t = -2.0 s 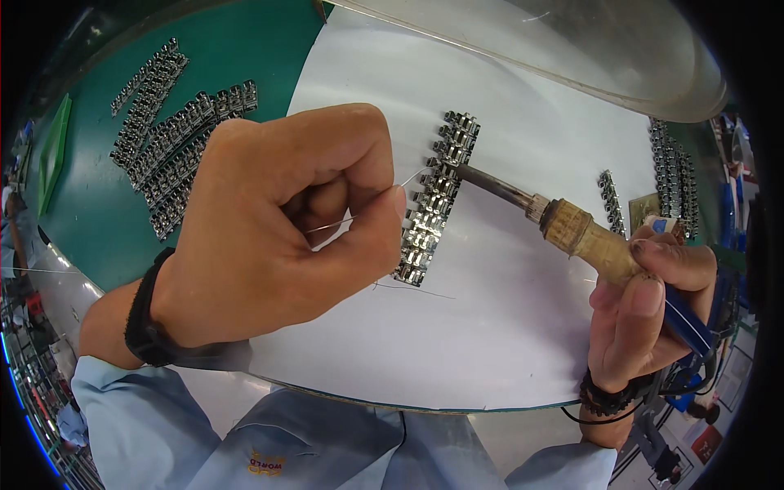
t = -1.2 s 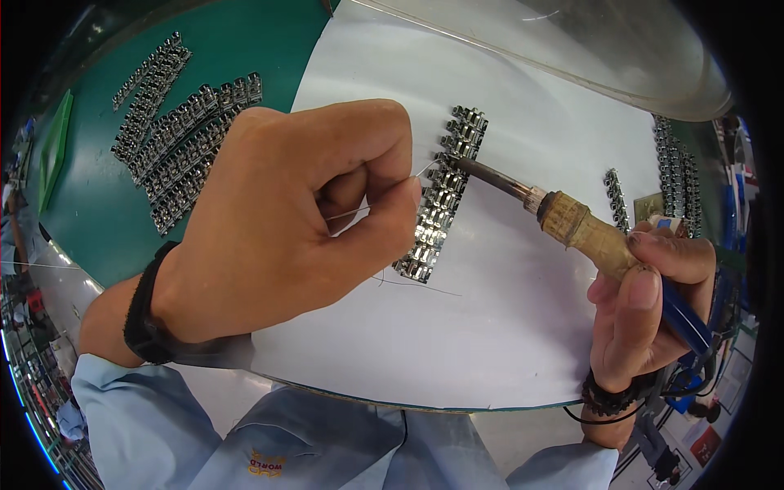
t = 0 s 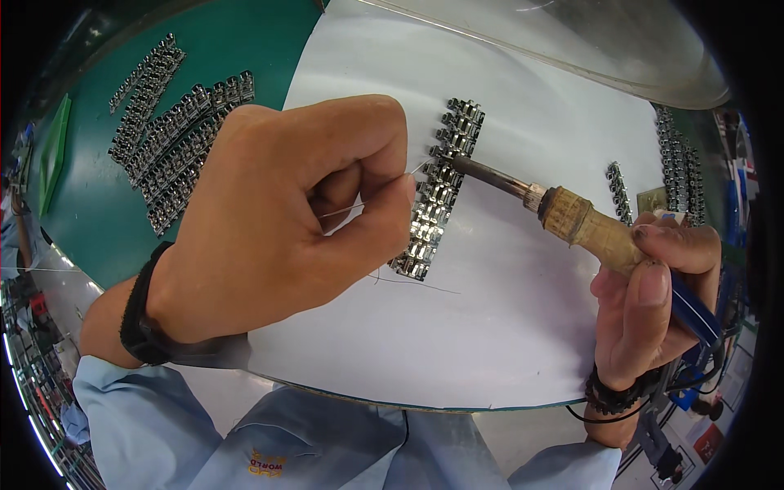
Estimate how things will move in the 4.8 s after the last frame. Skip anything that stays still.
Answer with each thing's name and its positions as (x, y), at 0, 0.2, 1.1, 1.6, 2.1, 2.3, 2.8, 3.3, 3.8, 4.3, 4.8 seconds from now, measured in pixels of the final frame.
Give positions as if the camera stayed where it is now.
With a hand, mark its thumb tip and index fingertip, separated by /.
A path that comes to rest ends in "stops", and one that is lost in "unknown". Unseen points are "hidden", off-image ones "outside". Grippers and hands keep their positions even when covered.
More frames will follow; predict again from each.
soldering iron with blue and tan handle: (586, 228) (586, 229) (604, 251) (586, 250) (574, 249) (570, 256) (591, 266) (581, 256) (582, 250) (602, 268) (574, 272)
thin solder wire: (360, 206) (363, 205) (351, 198) (360, 206) (363, 205) (366, 201) (362, 216) (363, 214) (369, 209) (346, 191) (360, 215)
left hand: (389, 185)/(353, 206) (389, 188)/(356, 205) (362, 187)/(346, 179) (378, 197)/(355, 202) (380, 193)/(355, 200) (385, 189)/(359, 199) (382, 195)/(358, 210) (382, 195)/(358, 210) (390, 191)/(369, 204) (370, 193)/(349, 190) (378, 206)/(356, 218)
right hand: (657, 270)/(640, 227) (657, 272)/(640, 230) (667, 329)/(662, 271) (651, 306)/(647, 250) (640, 309)/(634, 260) (626, 326)/(625, 274) (644, 333)/(645, 283) (652, 313)/(643, 259) (656, 305)/(640, 255) (662, 351)/(661, 291) (631, 341)/(636, 289)

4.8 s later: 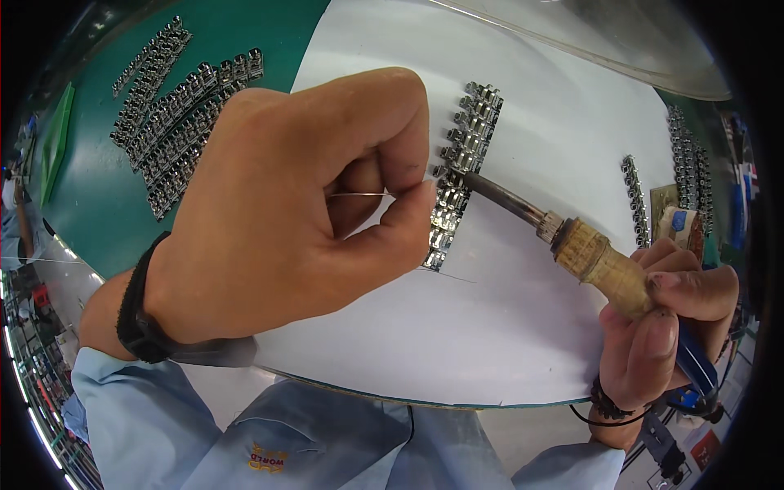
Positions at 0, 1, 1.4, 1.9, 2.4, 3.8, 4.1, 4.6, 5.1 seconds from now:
soldering iron with blue and tan handle: (595, 261) (595, 269) (587, 265) (588, 264) (623, 279) (575, 295) (582, 297) (577, 285) (580, 284)
thin solder wire: (377, 195) (381, 199) (383, 194) (386, 183) (341, 166) (371, 214) (368, 223) (369, 218) (364, 203)
left hand: (395, 187)/(373, 197) (403, 192)/(379, 200) (406, 186)/(381, 196) (411, 183)/(377, 184) (360, 173)/(336, 170) (386, 216)/(365, 219) (381, 224)/(358, 227) (387, 211)/(362, 218) (379, 210)/(362, 211)
right hand: (651, 333)/(655, 281) (652, 348)/(657, 292) (651, 332)/(653, 283) (655, 339)/(656, 283) (665, 359)/(673, 305) (619, 379)/(644, 317) (630, 382)/(648, 313) (641, 346)/(644, 300) (640, 352)/(647, 305)

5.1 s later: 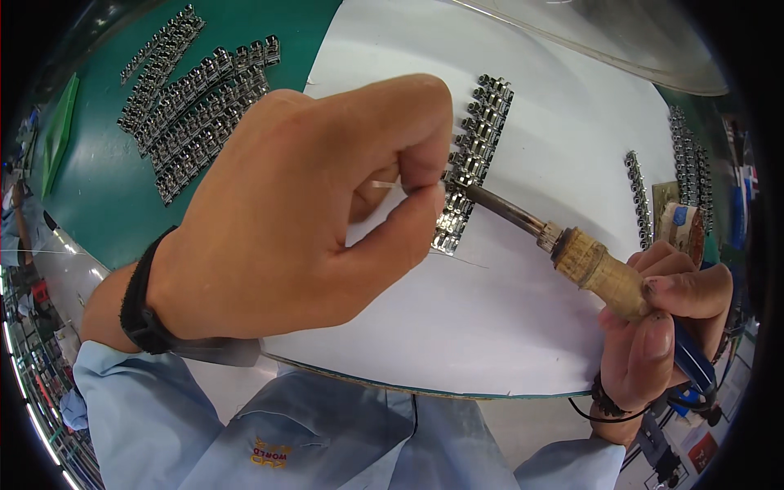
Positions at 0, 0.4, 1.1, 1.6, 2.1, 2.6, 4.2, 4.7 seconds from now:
soldering iron with blue and tan handle: (594, 267) (607, 290) (586, 283) (579, 295) (597, 288) (584, 280) (570, 310) (559, 322)
thin solder wire: (390, 185) (384, 198) (390, 203) (387, 198) (382, 200) (387, 211) (381, 227) (375, 229)
left hand: (403, 194)/(390, 191) (395, 203)/(373, 194) (404, 202)/(376, 209) (405, 191)/(383, 198) (388, 214)/(360, 201) (407, 213)/(381, 215) (390, 227)/(366, 226) (393, 221)/(364, 228)
right hand: (653, 329)/(656, 287) (652, 357)/(664, 309) (637, 357)/(649, 300) (610, 386)/(640, 317) (638, 379)/(656, 313) (641, 351)/(653, 297) (587, 413)/(638, 345) (554, 419)/(619, 359)

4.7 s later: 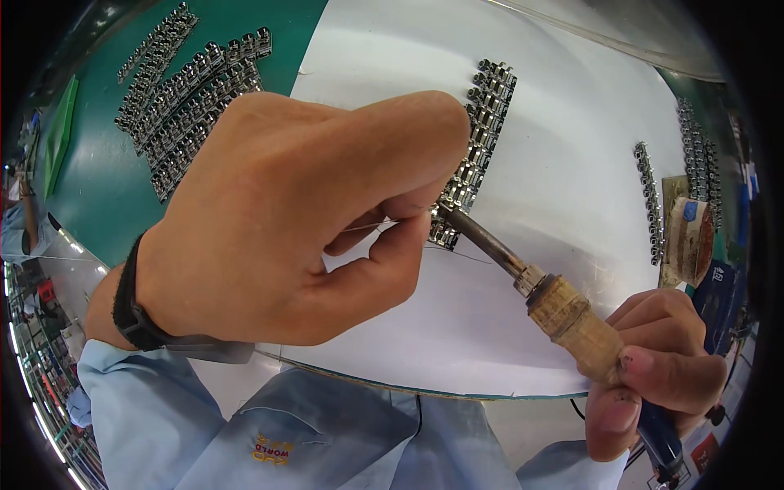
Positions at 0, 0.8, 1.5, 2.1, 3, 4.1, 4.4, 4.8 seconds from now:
soldering iron with blue and tan handle: (571, 322) (574, 315) (601, 324) (595, 303) (586, 304) (554, 345) stops
thin solder wire: (377, 224) (380, 229) (345, 146) (369, 229) (379, 216) (371, 240) (372, 235) (361, 220)
left hand: (396, 215)/(364, 224) (386, 216)/(358, 228) (369, 163)/(362, 128) (386, 232)/(356, 226) (399, 212)/(370, 219) (388, 230)/(358, 240) (389, 226)/(361, 235) (385, 226)/(357, 221)
right hand: (563, 424)/(632, 363) (576, 418)/(642, 350) (625, 436)/(665, 365) (642, 385)/(665, 315) (638, 387)/(661, 323) (553, 440)/(619, 383) (555, 439)/(614, 382) (559, 441)/(619, 386)

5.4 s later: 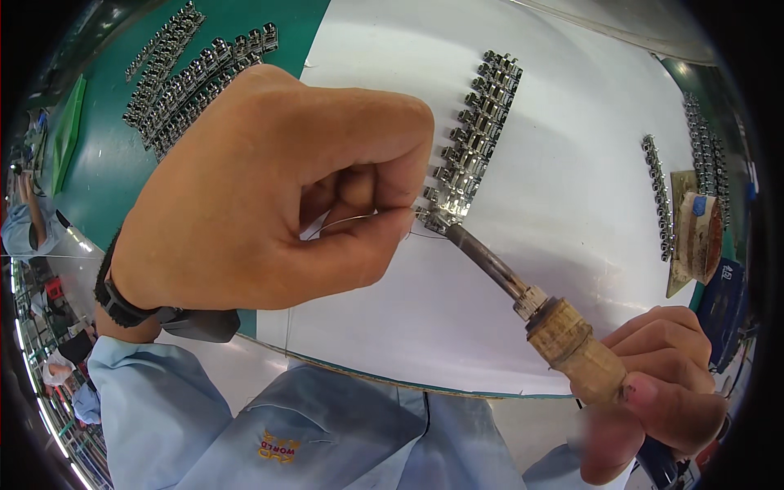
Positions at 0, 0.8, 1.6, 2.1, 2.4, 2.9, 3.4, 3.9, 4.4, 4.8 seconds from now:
soldering iron with blue and tan handle: (571, 344) (562, 338) (569, 344) (560, 346) (548, 352) (650, 332) (715, 285) hidden hidden (715, 221)
thin solder wire: (363, 217) (363, 224) (373, 226) (379, 228) (371, 160) (398, 59) (382, 92) (188, 69) (99, 86) (144, 124)
strip of metal connectors: (474, 143) (474, 143) (474, 143) (474, 143) (474, 143) (474, 143) (474, 143) (339, 101) (144, 42) (155, 40)
strip of metal connectors: (659, 196) (659, 196) (659, 196) (659, 196) (659, 196) (659, 196) (659, 196) (659, 196) (659, 196) (709, 216)
right hand: (577, 446)/(639, 388) (579, 435)/(637, 379) (583, 438)/(634, 378) (577, 437)/(622, 379) (575, 444)/(617, 398) (666, 425)/(700, 361) unknown

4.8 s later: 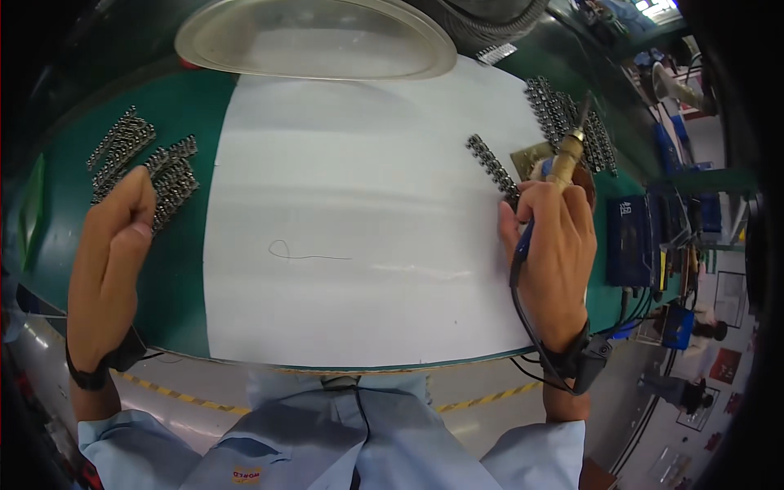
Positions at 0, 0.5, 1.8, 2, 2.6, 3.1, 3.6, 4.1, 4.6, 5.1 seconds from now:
soldering iron with blue and tan handle: (560, 171) (487, 221) (474, 256) (460, 241) (446, 236) (441, 235) stops
thin solder wire: (137, 207) (304, 288) (339, 173) (344, 158) (351, 147) (351, 144) (344, 140) (349, 137) (339, 147) (347, 152)
strip of metal connectors: (496, 170) (413, 225) (364, 257) (363, 255) (361, 253) (358, 252) stops
left hand: (143, 219)/(136, 227) (339, 294)/(318, 295) (345, 178)/(303, 193) (373, 189)/(344, 202) (378, 200)/(341, 202) (368, 195)/(328, 195) (364, 194)/(332, 197) (359, 193)/(337, 199) (373, 197)/(350, 205) (379, 205)/(360, 220)
right hand: (511, 213)/(528, 205) (396, 286)/(431, 272) (364, 321)/(429, 302) (346, 314)/(413, 290) (347, 312)/(398, 277) (342, 305)/(385, 278) (341, 311)/(394, 280) (351, 311)/(390, 281) (328, 310)/(386, 281) (327, 313)/(381, 285)

